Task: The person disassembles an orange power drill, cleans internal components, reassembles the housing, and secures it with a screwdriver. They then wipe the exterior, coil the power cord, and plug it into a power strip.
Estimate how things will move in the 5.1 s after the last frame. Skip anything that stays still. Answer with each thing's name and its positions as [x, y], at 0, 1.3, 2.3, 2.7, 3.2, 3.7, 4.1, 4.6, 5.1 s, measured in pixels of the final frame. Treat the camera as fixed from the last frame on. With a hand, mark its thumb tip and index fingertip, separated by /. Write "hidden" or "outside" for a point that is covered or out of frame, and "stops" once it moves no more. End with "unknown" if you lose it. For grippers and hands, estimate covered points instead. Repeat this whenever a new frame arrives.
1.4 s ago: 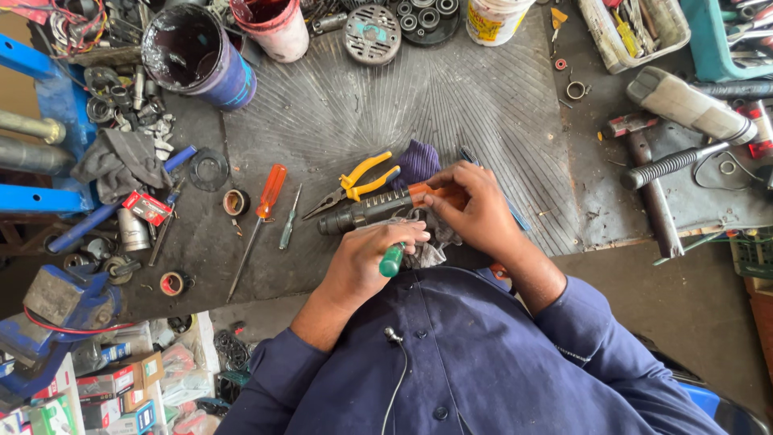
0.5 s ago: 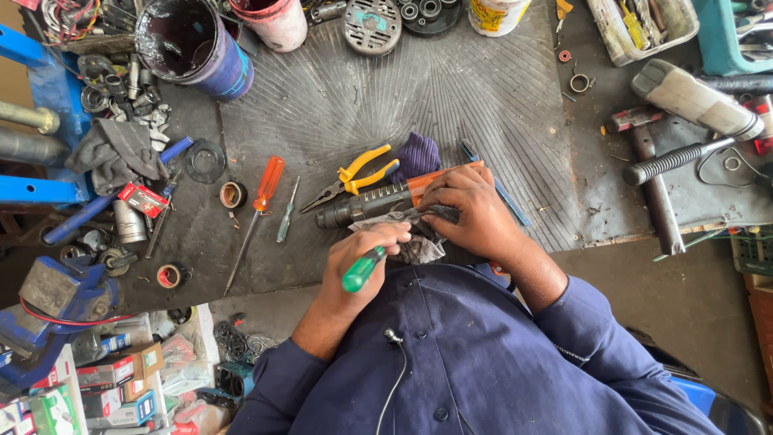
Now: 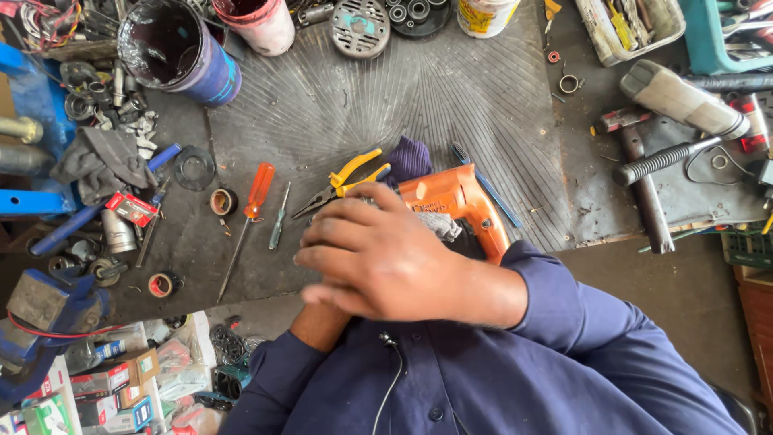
orange power drill: [429, 193] [429, 193] [408, 186] [403, 190] [408, 203] [411, 206] [412, 231] [405, 236] [408, 226]
green-handled screwdriver: hidden hidden [499, 292] [443, 218] [453, 237] [481, 228] [481, 241] [474, 248] [473, 247]
light grey rag: [441, 225] [441, 225] [415, 228] [410, 238] [224, 143] [230, 148] stops
left hand: [317, 256]/[298, 247] [407, 268]/[411, 250] [401, 239]/[391, 204] [391, 236]/[383, 231] [293, 215]/[243, 195] [379, 249]/[349, 197] [378, 282]/[351, 239] [376, 291]/[342, 249] [376, 283]/[344, 239]
right hand: [322, 299]/[312, 258] [373, 349]/[354, 307] [430, 292]/[431, 298] [430, 219]/[428, 202] [432, 241]/[440, 221] [456, 238]/[487, 195] [463, 245]/[481, 205] [454, 253]/[469, 213] [454, 252]/[471, 209]

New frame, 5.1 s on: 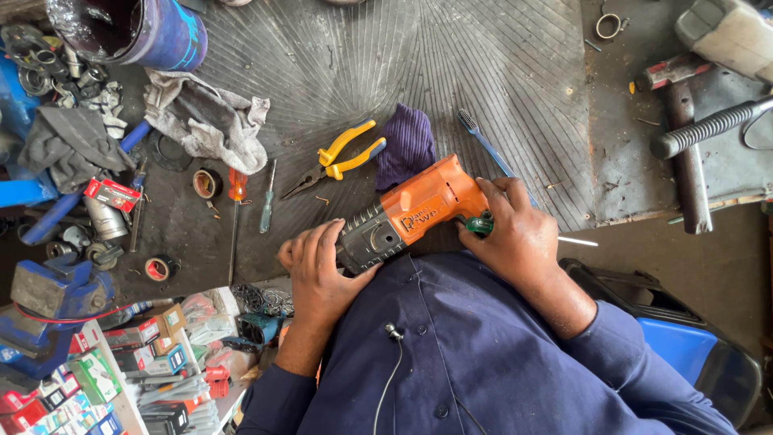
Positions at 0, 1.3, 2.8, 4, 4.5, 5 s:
orange power drill: [408, 211] [392, 234] [416, 188] [419, 214] stops
green-handled screwdriver: [483, 225] [526, 257] [498, 229] [283, 353] stops
light grey rag: [205, 118] [205, 118] [205, 118] [205, 118] [214, 121] [239, 328]
grey power cord: hidden hidden [501, 284] [462, 306] [462, 311] [442, 425]
left hand: [378, 263]/[340, 221] [329, 316]/[267, 263] [375, 240]/[347, 185] [243, 154]/[256, 136] [181, 98]/[180, 94] [226, 288]/[288, 281]
right hand: [462, 229]/[482, 183] [460, 249]/[489, 185] [470, 218]/[495, 173] [439, 301]/[443, 295] [442, 314]/[447, 305] [398, 358]/[421, 334]

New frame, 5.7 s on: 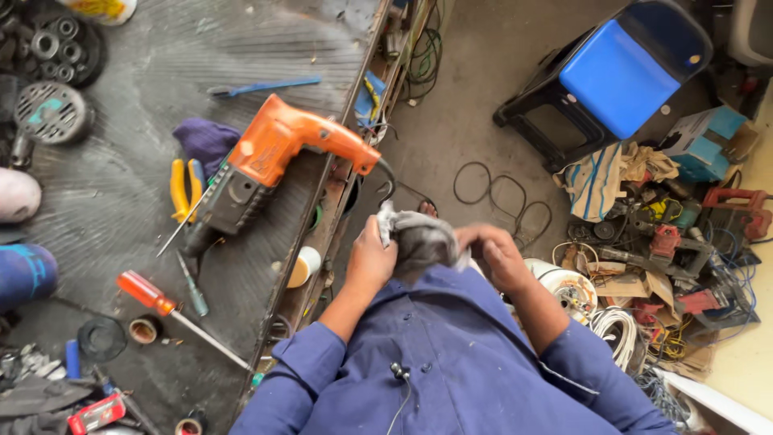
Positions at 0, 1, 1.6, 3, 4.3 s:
orange power drill: [260, 157] [263, 140] [256, 144] [288, 114] [288, 114]
light grey rag: [419, 239] [440, 165] hidden [443, 192] [465, 206]
grey power cord: [389, 181] [422, 169] [488, 133] [402, 168] [416, 166]
left hand: [398, 232]/[385, 213] [344, 135]/[360, 105] [344, 154]/[358, 133] [443, 207]/[438, 209] [460, 210]/[446, 199]
right hand: [467, 229]/[458, 236] [419, 166]/[414, 150] [359, 182]/[373, 160] [454, 211]/[452, 187] [460, 225]/[471, 206]

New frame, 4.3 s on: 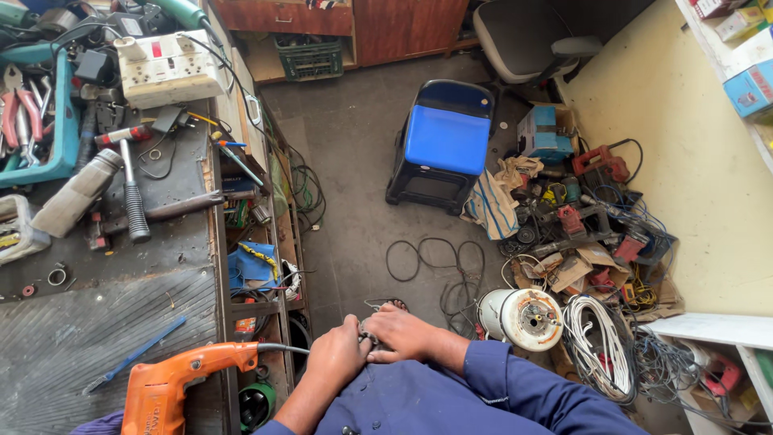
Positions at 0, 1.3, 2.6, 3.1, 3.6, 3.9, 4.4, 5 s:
light grey rag: [367, 340] [479, 318] hidden [459, 263] hidden hidden hidden [453, 244]
grey power cord: [296, 350] [285, 271] [294, 280] [337, 307] [326, 281] [350, 326] [302, 279] [249, 273]
left hand: [370, 339]/[354, 337] [224, 283]/[236, 300] [319, 295]/[318, 289] [292, 314]/[284, 334] [352, 312]/[347, 311] [312, 340]/[312, 353] [356, 306]/[349, 290] [173, 327]/[182, 356]
right hand: [369, 361]/[370, 338] [457, 311]/[454, 310] [381, 329]/[390, 316] [433, 264]/[440, 261] [374, 309]/[380, 293] [449, 252]/[453, 249] [381, 309]/[373, 299] [430, 244]/[437, 243]

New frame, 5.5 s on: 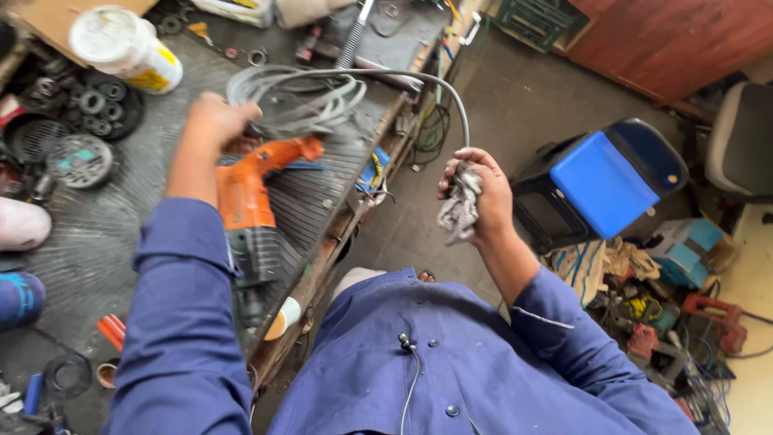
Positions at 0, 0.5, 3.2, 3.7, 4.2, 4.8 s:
light grey rag: [460, 203] [377, 162] [308, 128] stops
grey power cord: [296, 99] [312, 116] stops
left hand: [270, 101]/[247, 100] [260, 245]/[262, 226] unknown
right hand: [471, 163]/[459, 152] [388, 133]/[377, 111] [442, 257]/[443, 252] [449, 258]/[453, 254] [451, 229]/[455, 224] [440, 157]/[438, 153]

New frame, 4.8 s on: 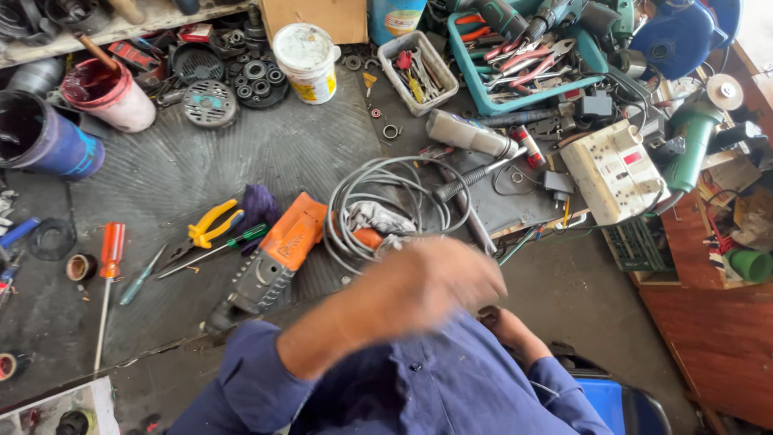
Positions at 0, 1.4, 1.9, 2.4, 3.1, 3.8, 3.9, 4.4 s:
light grey rag: [380, 220] [394, 242] [716, 173] [601, 174] [374, 119] stops
grey power cord: [389, 211] [420, 202] [422, 198] [421, 171] [422, 208] [437, 171] [433, 178] [425, 188]
left hand: [462, 289]/[481, 259] [395, 192]/[391, 165] [414, 156]/[420, 139] [567, 165]/[599, 141] [522, 226]/[487, 152] [405, 165]/[380, 122] [407, 172]/[371, 115] [431, 214]/[418, 153]
right hand: [465, 315]/[466, 307] [433, 266]/[453, 244] [645, 227]/[638, 215] [586, 207]/[578, 201] [634, 200]/[627, 198] [695, 206]/[702, 208] [654, 209]/[662, 207] [643, 219]/[653, 221]

